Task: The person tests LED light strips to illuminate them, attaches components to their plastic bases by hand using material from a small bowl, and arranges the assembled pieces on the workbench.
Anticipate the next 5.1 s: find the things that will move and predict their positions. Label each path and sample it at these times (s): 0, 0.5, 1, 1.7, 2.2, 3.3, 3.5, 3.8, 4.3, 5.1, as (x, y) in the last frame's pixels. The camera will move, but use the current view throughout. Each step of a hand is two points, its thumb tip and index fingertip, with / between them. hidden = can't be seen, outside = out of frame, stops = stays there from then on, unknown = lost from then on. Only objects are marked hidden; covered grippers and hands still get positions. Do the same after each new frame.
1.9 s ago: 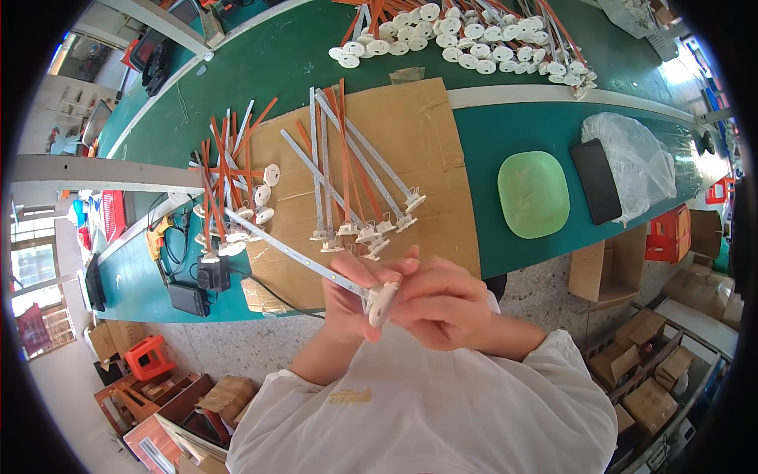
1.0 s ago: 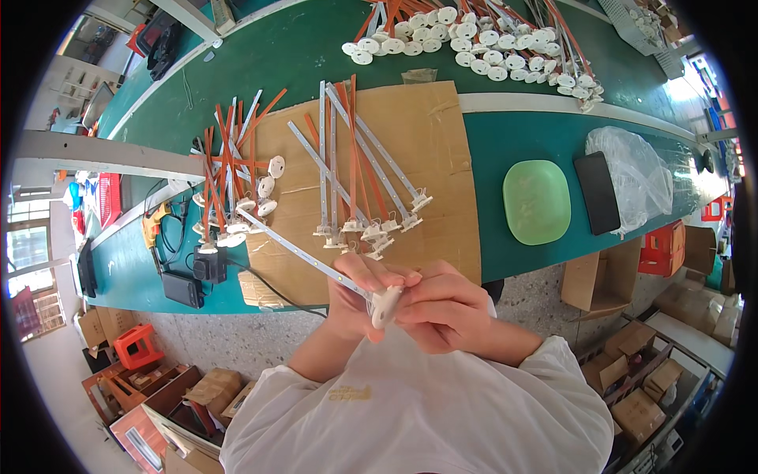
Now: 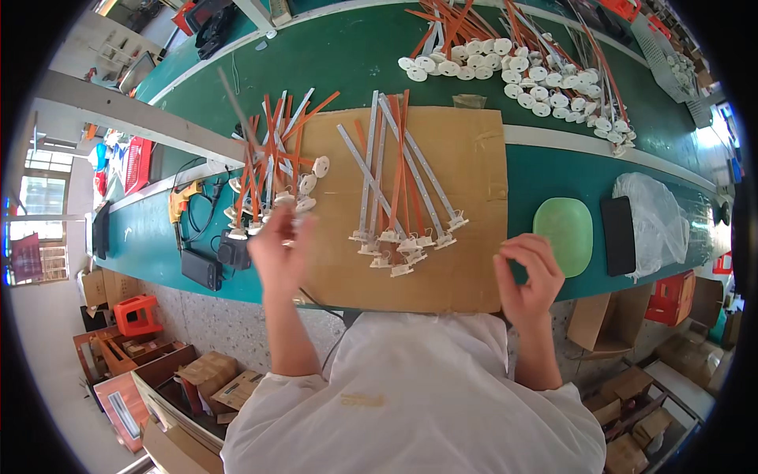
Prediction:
LED strip with white round base: (252, 142) (277, 151) (283, 142) stops
LED strip with white round base: (405, 187) (408, 188) (418, 161) (380, 164) (376, 163) (355, 229) (349, 231) (352, 222) (379, 246) (336, 252)
left hand: (311, 218)/(298, 207) (289, 198)/(266, 184) (410, 275)/(411, 252) (427, 292)/(429, 256) (432, 286)/(434, 250) (418, 296)/(414, 246) (418, 297)/(413, 249) (424, 287)/(419, 244) (423, 350)/(426, 297) (428, 356)/(428, 309)
right hand: (502, 258)/(507, 253) (426, 251)/(428, 241) (417, 289)/(420, 281) (561, 233)/(565, 226) (555, 226)/(558, 216) (456, 283)/(459, 282) (450, 285)/(453, 281) (446, 285)/(443, 277) (443, 320)/(459, 317) (446, 314)/(455, 318)

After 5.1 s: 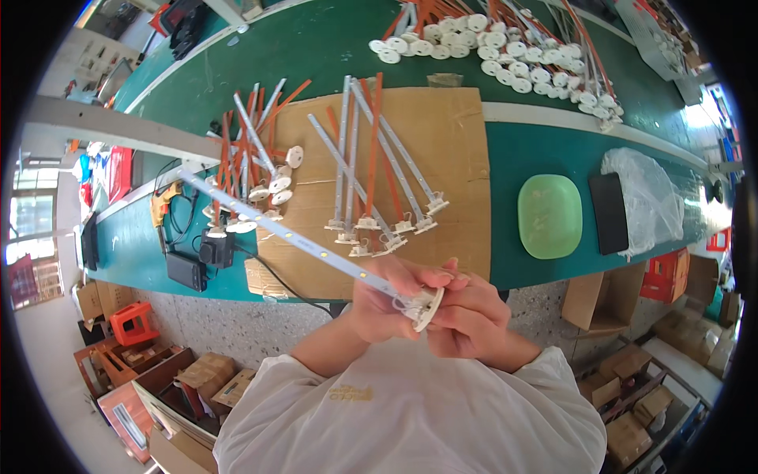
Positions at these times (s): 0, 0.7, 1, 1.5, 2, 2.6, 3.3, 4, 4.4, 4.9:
LED strip with white round base: (303, 243) (297, 189) (224, 153) (250, 160) hidden hidden hidden hidden hidden hidden
LED strip with white round base: (374, 148) (374, 148) (374, 148) (374, 148) (374, 148) (378, 158) (319, 184) (318, 239) (322, 235) (330, 253)
left hand: (410, 348)/(406, 298) (407, 278)/(411, 238) (249, 200)/(248, 197) (341, 215)/(320, 199) (387, 230)/(362, 224) (379, 235)/(360, 231) (374, 260)/(377, 217) (397, 280)/(397, 227) (397, 295)/(401, 240) (389, 333)/(397, 269)
right hand: (428, 302)/(436, 307) (423, 274)/(426, 266) (440, 245)/(440, 235) (434, 237)/(434, 228) (492, 219)/(496, 213) (543, 212)/(547, 205) (536, 206)/(542, 199) (429, 265)/(425, 261) (428, 281)/(431, 271) (417, 317)/(422, 311)

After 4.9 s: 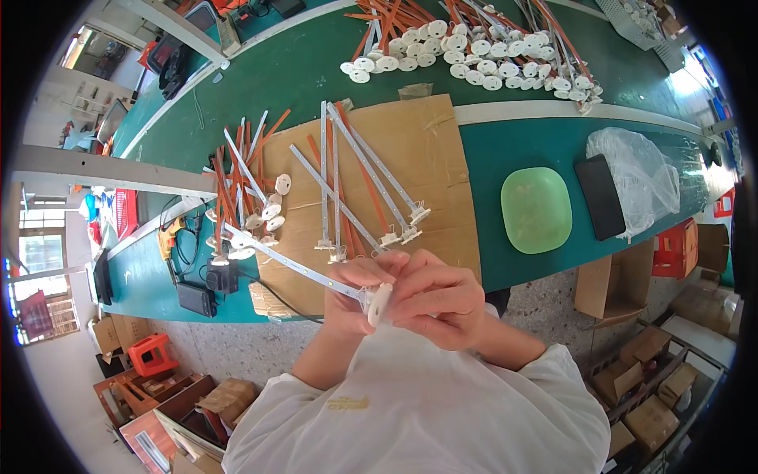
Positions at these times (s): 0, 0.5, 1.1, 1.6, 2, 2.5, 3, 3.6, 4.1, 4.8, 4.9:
LED strip with white round base: (302, 270) (295, 284) (293, 281) (295, 296) (278, 292) (261, 266) (178, 200) (215, 213) (212, 207) hidden hidden
LED strip with white round base: (371, 169) (371, 169) (371, 169) (371, 169) (371, 169) (371, 169) (371, 169) (371, 169) (371, 169) (366, 160) (339, 163)
left hand: (370, 339)/(370, 280) (365, 353)/(362, 298) (370, 358)/(367, 307) (373, 375)/(364, 325) (372, 370)/(369, 316) (384, 360)/(383, 306) (249, 247)/(242, 248) (229, 239)/(217, 240) (348, 249)/(335, 233) (360, 254)/(350, 236) (387, 270)/(382, 242)
right hand: (396, 323)/(398, 317) (391, 335)/(394, 327) (396, 341)/(396, 334) (392, 340)/(396, 348) (393, 331)/(397, 334) (410, 322)/(407, 325) (422, 263)/(425, 253) (416, 253)/(415, 243) (423, 245)/(412, 230) (420, 254)/(411, 236) (416, 269)/(407, 249)

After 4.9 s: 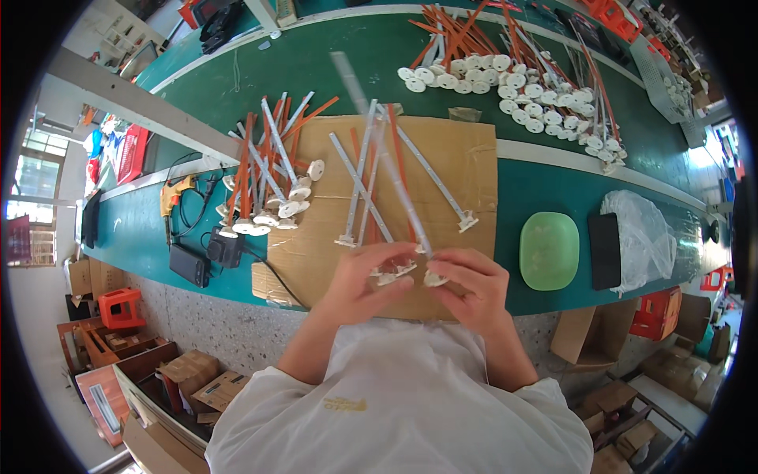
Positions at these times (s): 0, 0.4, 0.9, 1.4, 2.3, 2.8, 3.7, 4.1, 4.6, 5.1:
LED strip with white round base: (386, 164) (355, 177) (325, 188) (324, 186) (336, 210) (344, 209) (335, 257) (324, 261) (334, 265) (336, 272)
left hand: (408, 278)/(409, 250) (426, 309)/(435, 260) (401, 291)/(402, 250) (403, 286)/(401, 248) (408, 291)/(411, 237) (415, 306)/(420, 257) (410, 315)/(413, 258) (411, 311)/(410, 255) (411, 343)/(418, 295) (414, 336)/(418, 282)
right hand: (437, 283)/(436, 262) (430, 302)/(428, 281) (547, 242)/(549, 236) (534, 237)/(536, 225) (409, 311)/(413, 304) (409, 307)/(406, 290) (435, 295)/(438, 290) (436, 291)/(438, 282) (424, 322)/(432, 315) (430, 315)/(440, 309)

